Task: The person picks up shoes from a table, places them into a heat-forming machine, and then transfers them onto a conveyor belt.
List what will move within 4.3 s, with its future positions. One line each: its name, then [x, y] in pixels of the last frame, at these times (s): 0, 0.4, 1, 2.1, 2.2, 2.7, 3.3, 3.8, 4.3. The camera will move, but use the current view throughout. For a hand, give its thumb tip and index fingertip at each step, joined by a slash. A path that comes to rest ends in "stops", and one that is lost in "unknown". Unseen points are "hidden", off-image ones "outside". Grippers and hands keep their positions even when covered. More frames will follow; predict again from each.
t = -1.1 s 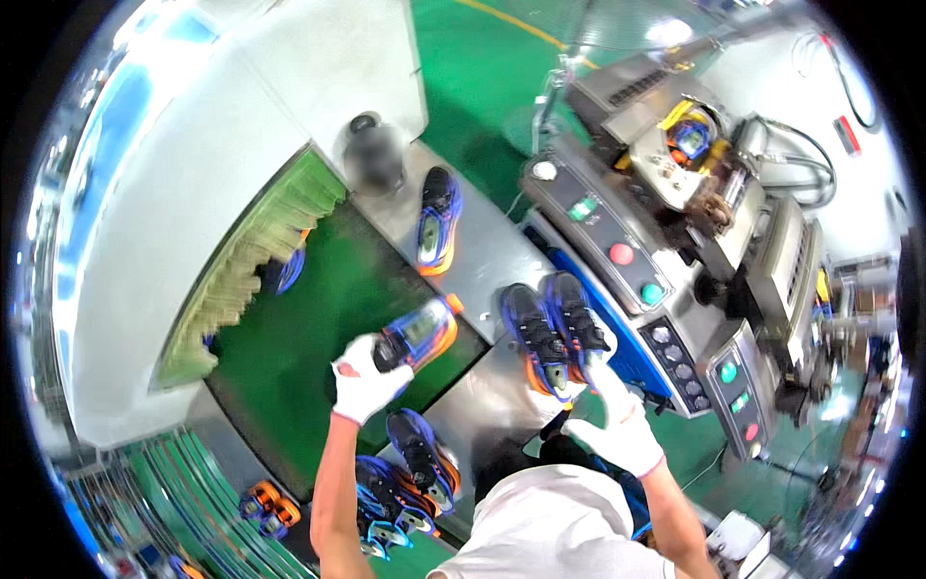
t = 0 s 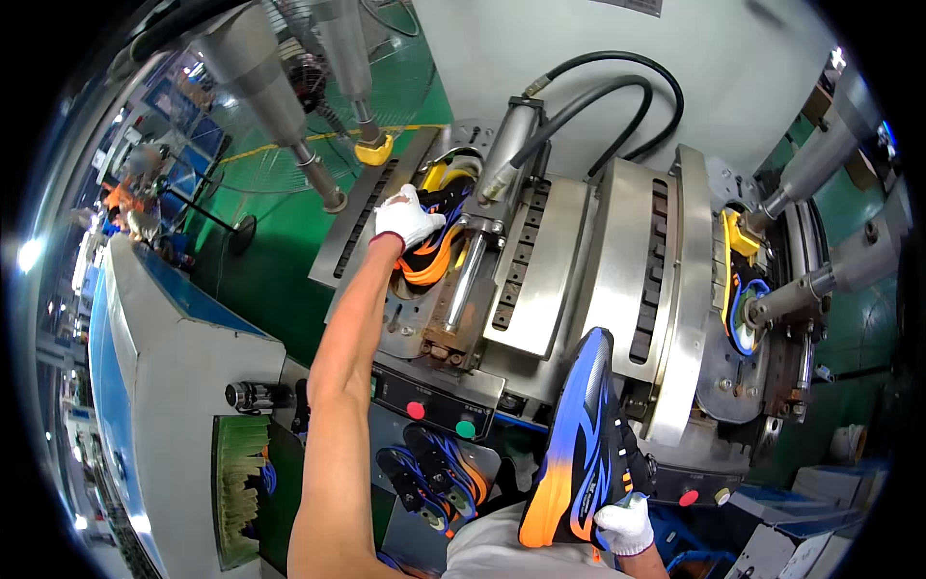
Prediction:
black, blue and orange sneaker: [579, 441] [464, 343] [455, 204] [427, 228] [427, 228] [427, 228] [427, 228] hidden hidden
black, blue and orange sneaker: [435, 234] [349, 359] [384, 538] [382, 525] [378, 522] [366, 533] [505, 576] outside hidden
black, blue and orange sneaker: [414, 488] [414, 488] [414, 488] [414, 488] [414, 488] [412, 481] outside hidden outside
left hand: [442, 219]/[410, 197] [337, 396]/[303, 369] [398, 547]/[377, 551] [421, 527]/[407, 530] [416, 523]/[404, 523] [398, 540]/[394, 536] outside/[483, 567] outside outside
right hand: [594, 515]/[599, 465] [496, 375]/[498, 361] [447, 220]/[463, 213] [403, 359]/[411, 294] [459, 418]/[440, 368] [432, 488]/[436, 457] outside outside unknown

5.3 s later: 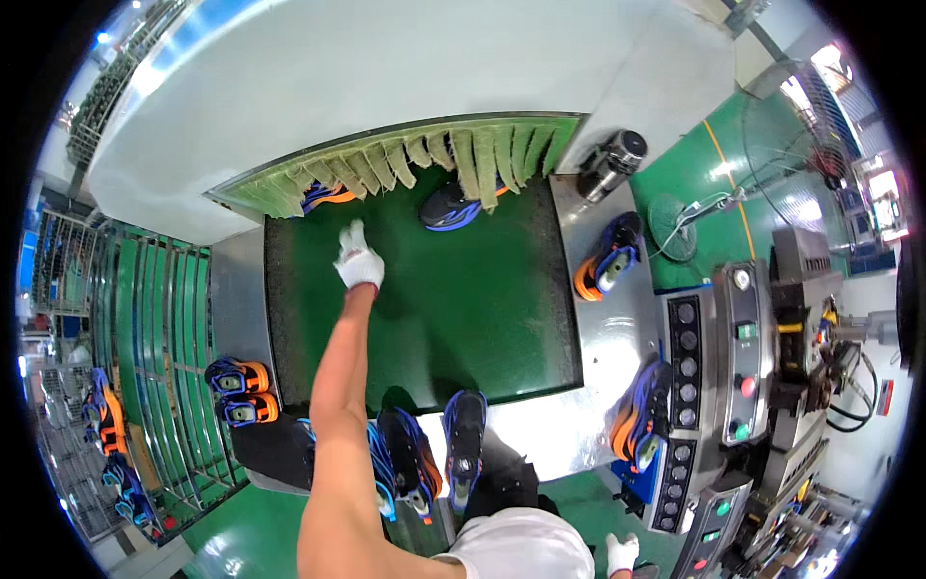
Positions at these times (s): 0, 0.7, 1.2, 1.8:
black, blue and orange sneaker: [328, 195] [354, 240] [619, 446] outside
left hand: [367, 249]/[357, 220] [325, 227]/[322, 226] [569, 359]/[571, 371] [774, 533]/[787, 521]
right hand: [610, 537]/[629, 531] [620, 532]/[633, 523] [630, 501]/[648, 463] [688, 573]/[689, 558]

